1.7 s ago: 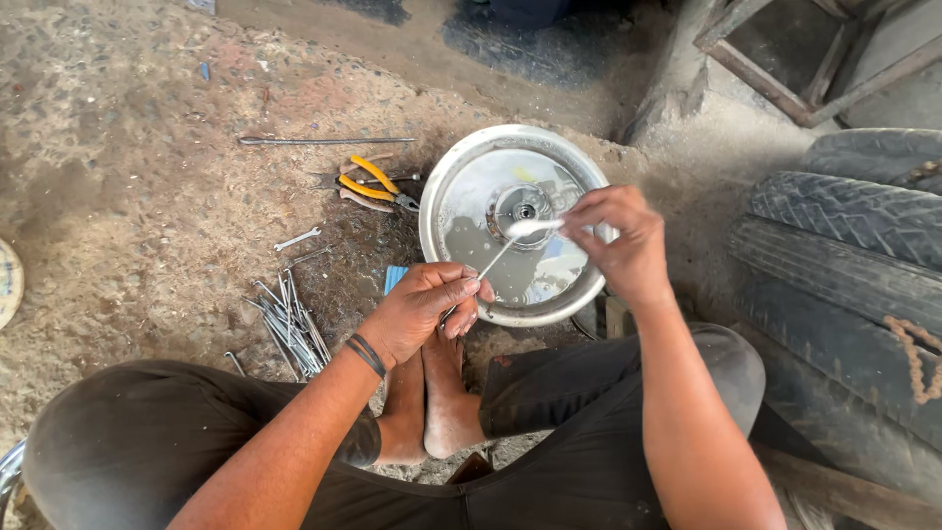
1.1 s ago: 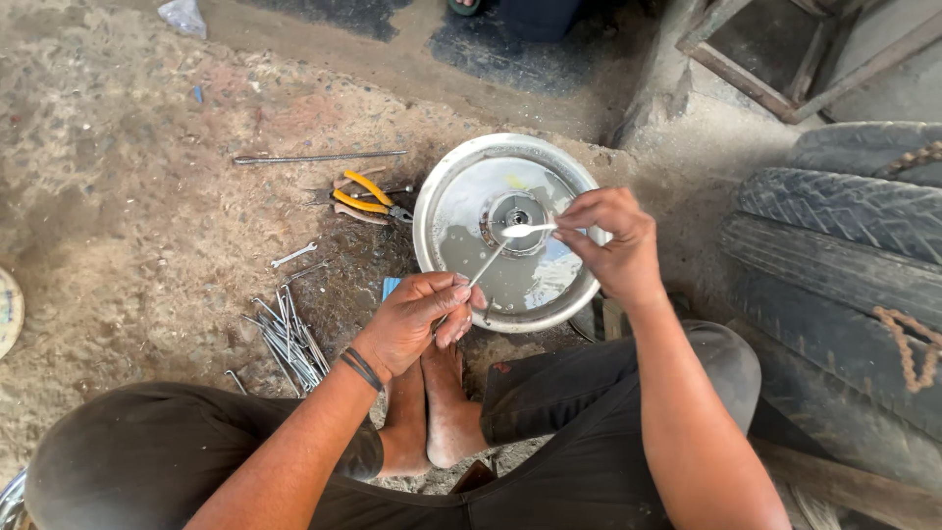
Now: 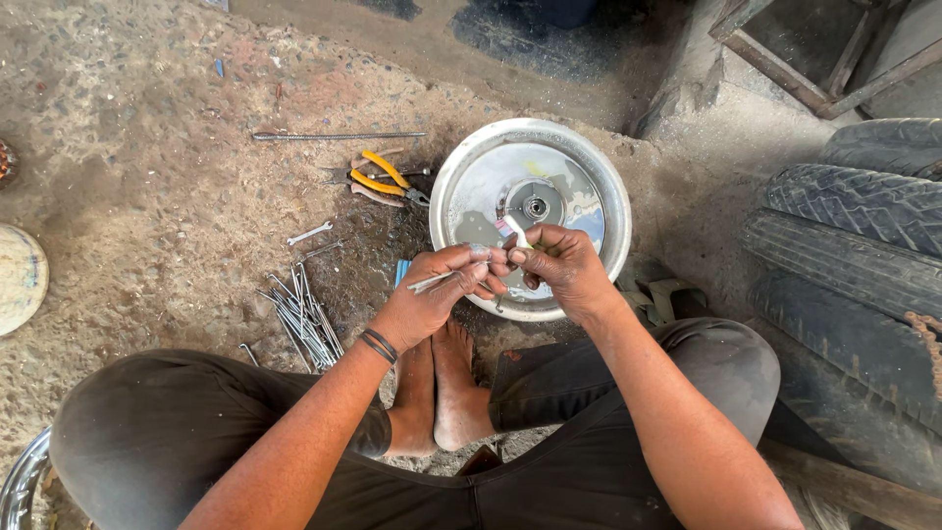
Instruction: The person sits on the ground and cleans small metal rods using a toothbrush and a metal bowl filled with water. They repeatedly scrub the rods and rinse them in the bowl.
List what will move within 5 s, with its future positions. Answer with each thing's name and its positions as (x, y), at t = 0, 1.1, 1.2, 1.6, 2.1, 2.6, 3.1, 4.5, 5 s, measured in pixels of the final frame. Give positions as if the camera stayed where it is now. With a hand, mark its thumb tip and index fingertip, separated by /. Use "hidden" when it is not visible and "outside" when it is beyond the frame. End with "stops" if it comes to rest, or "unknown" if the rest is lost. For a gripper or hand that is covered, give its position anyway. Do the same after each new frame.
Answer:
white and green toothbrush: (523, 241) (559, 237) (523, 253) (552, 236) (527, 239) (590, 201) (542, 243) hidden (433, 307)
thin metal spoke rod: (446, 275) (472, 268) (471, 269) (471, 265) (467, 261) (473, 247) (488, 252) (429, 202) (428, 208)
left hand: (487, 268)/(505, 258) (469, 271)/(469, 288) (471, 269)/(470, 284) (468, 267)/(471, 285) (467, 259)/(467, 270) (466, 254)/(471, 261) (485, 264)/(489, 268) (424, 213)/(433, 220) (420, 220)/(428, 233)
right hand: (518, 253)/(511, 249) (556, 234)/(560, 232) (528, 254)/(535, 247) (553, 233)/(563, 228) (535, 238)/(543, 234) (593, 194)/(613, 189) (555, 223)/(566, 223) (440, 293)/(447, 290) (442, 314)/(450, 307)

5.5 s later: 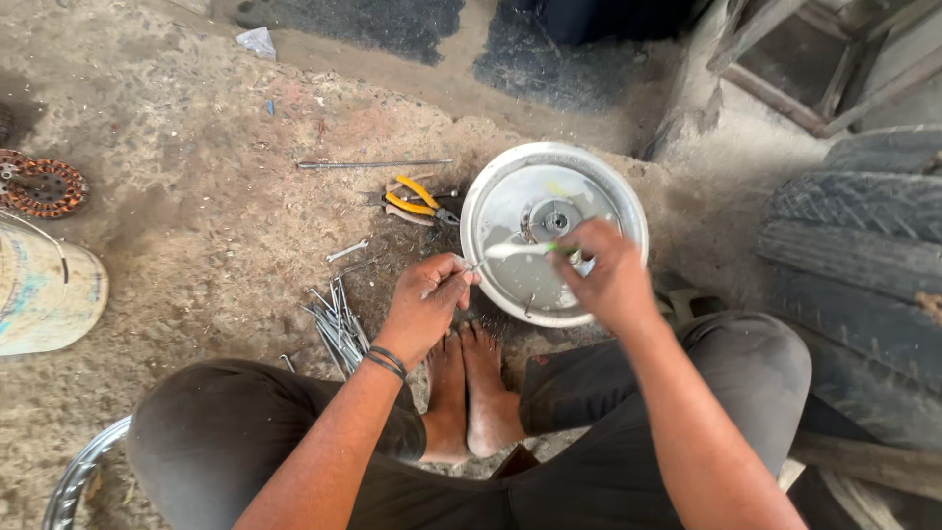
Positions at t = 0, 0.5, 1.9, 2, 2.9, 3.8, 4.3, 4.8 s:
white and green toothbrush: (540, 249) (530, 258) (547, 240) (536, 246) (519, 272) (532, 261) (521, 273) (545, 243)
left hand: (467, 279)/(472, 288) (472, 281)/(470, 291) (467, 284)/(461, 284) (471, 281)/(465, 281) (474, 279)/(482, 287) (473, 281)/(479, 293) (483, 289)/(478, 295) (487, 294)/(476, 295)
right hand: (549, 259)/(555, 249) (542, 272)/(545, 258) (550, 257)/(555, 242) (550, 254)/(556, 242) (538, 271)/(541, 267) (537, 270)/(539, 268) (534, 272)/(539, 272) (550, 259)/(558, 248)

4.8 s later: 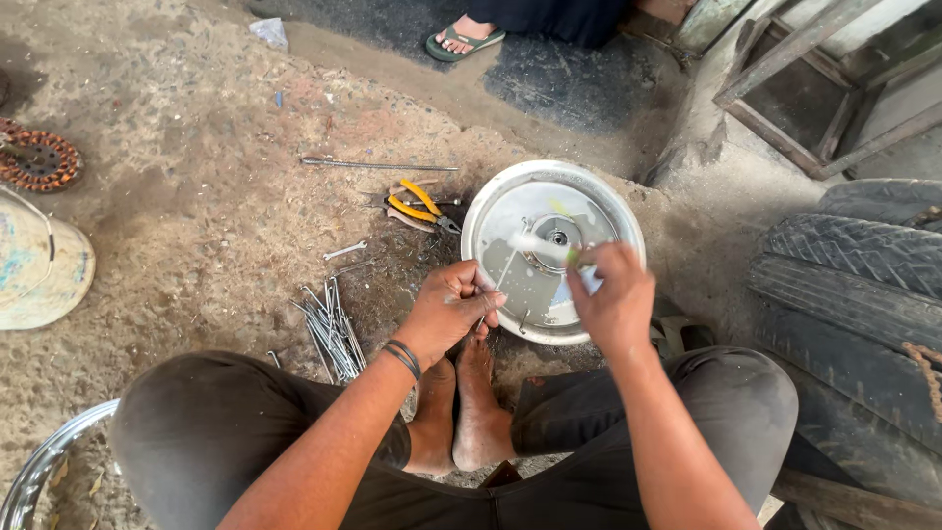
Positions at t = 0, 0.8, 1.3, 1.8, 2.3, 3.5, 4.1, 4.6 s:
white and green toothbrush: (562, 252) (592, 255) (566, 268) (552, 283) (551, 284) (599, 277) (569, 281) (569, 276)
thin metal spoke rod: (499, 283) (521, 284) (519, 282) (506, 286) (530, 274) (518, 288) stops
left hand: (501, 299)/(490, 300) (519, 294)/(518, 301) (516, 282)/(512, 299) (506, 287)/(514, 303) (512, 294)/(512, 314) (500, 305)/(502, 319) (528, 289)/(533, 297) (535, 293)/(544, 301)
right hand: (566, 268)/(575, 257) (590, 274)/(603, 264) (571, 278)/(580, 266) (562, 288)/(571, 282) (562, 298)/(569, 288) (548, 267)/(538, 255) (577, 247)/(588, 251) (569, 245)/(584, 258)

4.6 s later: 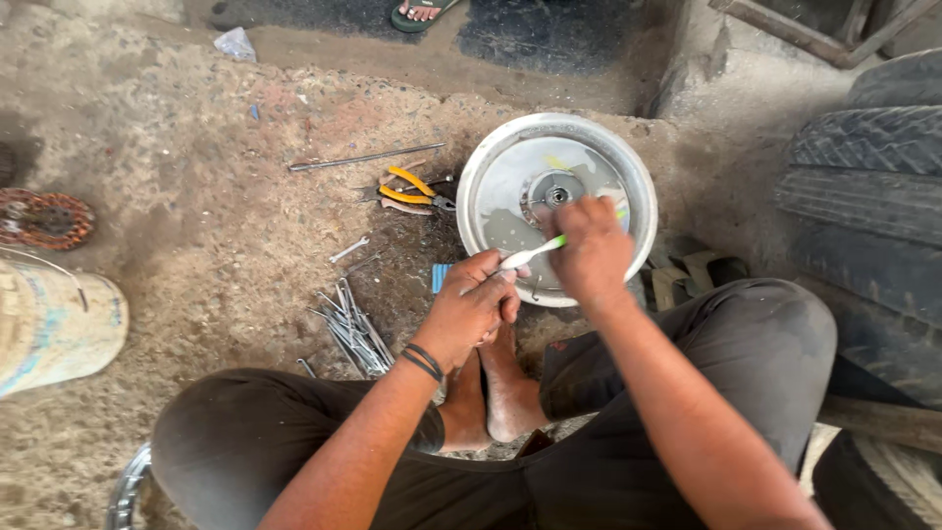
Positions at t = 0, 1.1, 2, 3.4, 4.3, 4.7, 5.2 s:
white and green toothbrush: (548, 246) (556, 234) (559, 227) (517, 260) (562, 244) (539, 255) (538, 254)
thin metal spoke rod: (497, 274) (478, 260) (484, 267) (479, 289) (483, 334) stops
left hand: (511, 272)/(523, 278) (466, 266)/(472, 276) (469, 284)/(484, 266) (496, 279)/(504, 290) (500, 287)/(516, 257) stops
right hand: (542, 212)/(559, 223) (566, 244)/(567, 234) (571, 236)/(573, 224) (505, 274)/(506, 261) (572, 208)/(574, 229) (553, 219)/(560, 226) (547, 218)/(553, 224)

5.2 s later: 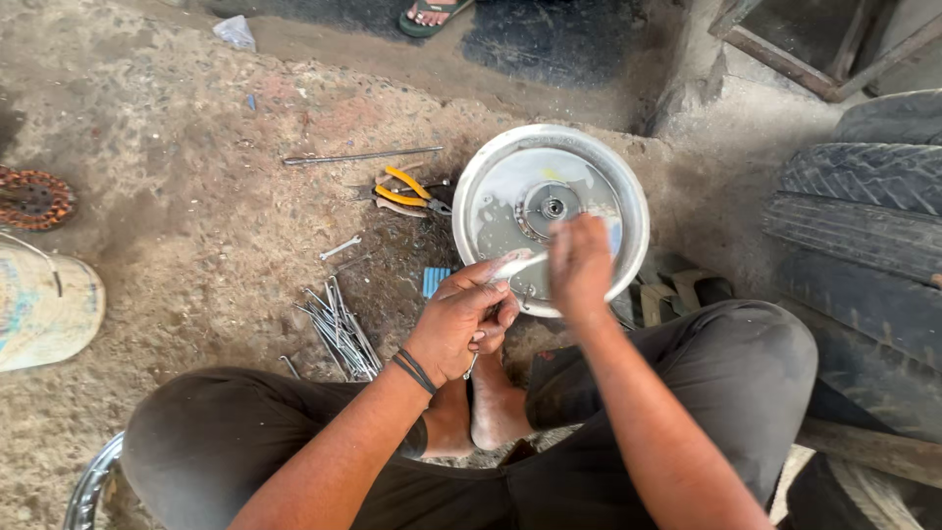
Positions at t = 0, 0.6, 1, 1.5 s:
white and green toothbrush: (543, 256) (565, 243) (553, 248) (556, 248)
right hand: (555, 221)/(560, 228) (579, 213)/(581, 224) (570, 210)/(578, 226) (575, 209)/(579, 215)

